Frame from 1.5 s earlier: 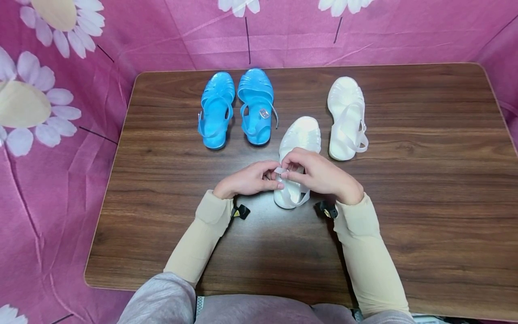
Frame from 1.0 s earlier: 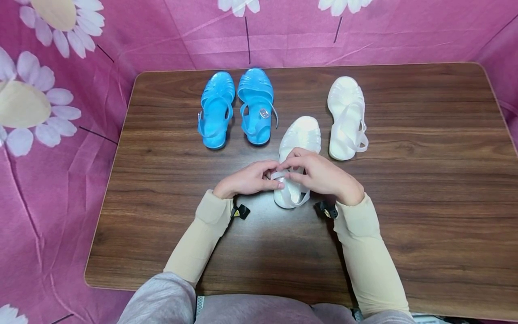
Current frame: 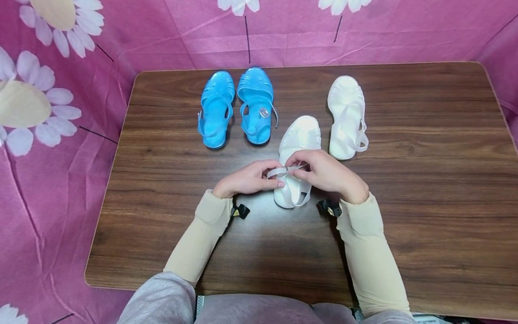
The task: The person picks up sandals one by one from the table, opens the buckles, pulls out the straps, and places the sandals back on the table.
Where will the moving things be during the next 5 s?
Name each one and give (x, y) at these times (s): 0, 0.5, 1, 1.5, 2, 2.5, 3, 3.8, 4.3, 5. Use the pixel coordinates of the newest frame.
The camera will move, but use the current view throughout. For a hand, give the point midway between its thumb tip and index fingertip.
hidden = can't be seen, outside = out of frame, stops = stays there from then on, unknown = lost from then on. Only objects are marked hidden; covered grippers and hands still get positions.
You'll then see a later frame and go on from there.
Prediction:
left hand: (289, 181) (288, 181) (291, 167) (289, 170) (286, 170) (283, 169) (289, 169) stops

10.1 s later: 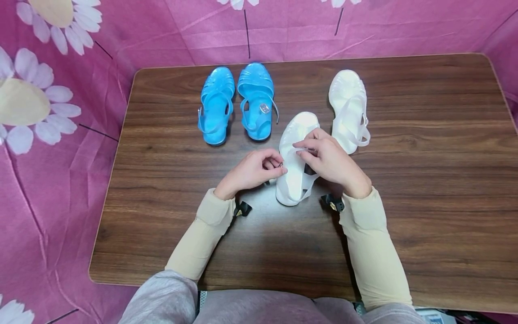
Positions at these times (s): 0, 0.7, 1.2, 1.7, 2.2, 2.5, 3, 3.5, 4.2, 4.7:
white jelly sandal: (295, 158) (296, 158) (295, 158) (296, 158) (296, 158) (297, 158) (299, 159) (299, 153) (300, 133) (299, 129)
left hand: (290, 168) (290, 171) (287, 172) (287, 171) (286, 180) (287, 181) (291, 186) (297, 175) (293, 162) (294, 157)
right hand: (303, 149) (307, 144) (304, 146) (305, 146) (317, 142) (322, 157) (315, 171) (313, 161) (313, 145) (311, 154)

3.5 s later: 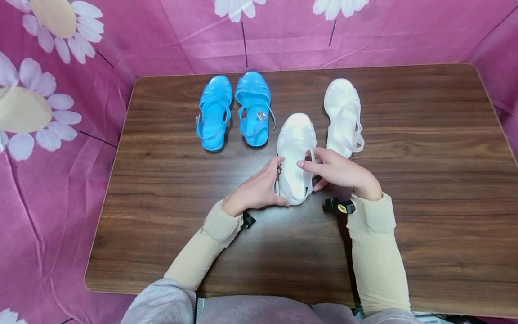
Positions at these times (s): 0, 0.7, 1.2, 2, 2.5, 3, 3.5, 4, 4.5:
white jelly sandal: (295, 158) (296, 139) (295, 134) (296, 118) (294, 108) (294, 103) stops
left hand: (293, 180) (290, 167) (291, 161) (288, 154) (294, 146) (295, 144) (293, 146) (303, 157) (325, 152)
right hand: (309, 166) (308, 150) (307, 159) (305, 148) (305, 144) (302, 145) (298, 148) (342, 128) (376, 122)

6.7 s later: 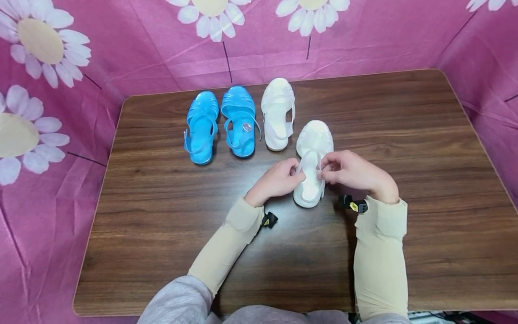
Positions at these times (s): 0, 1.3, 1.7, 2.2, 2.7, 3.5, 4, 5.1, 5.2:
white jelly sandal: (312, 163) (287, 201) (271, 199) stops
left hand: (306, 175) (278, 218) (269, 217) (285, 197) (276, 198) (279, 211) (282, 216) stops
right hand: (327, 175) (309, 216) (291, 214) (295, 210) (293, 217) (291, 217) (293, 215) (290, 217) (289, 217)

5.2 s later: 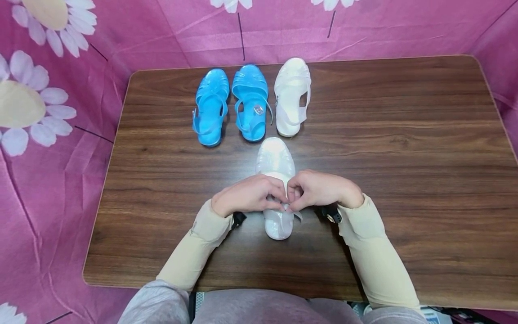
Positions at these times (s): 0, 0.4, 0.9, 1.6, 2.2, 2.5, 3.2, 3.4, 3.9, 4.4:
left hand: (292, 210) (290, 209) (287, 207) (291, 206) (291, 203) (292, 204) (290, 197) (291, 195) (286, 202) (284, 203)

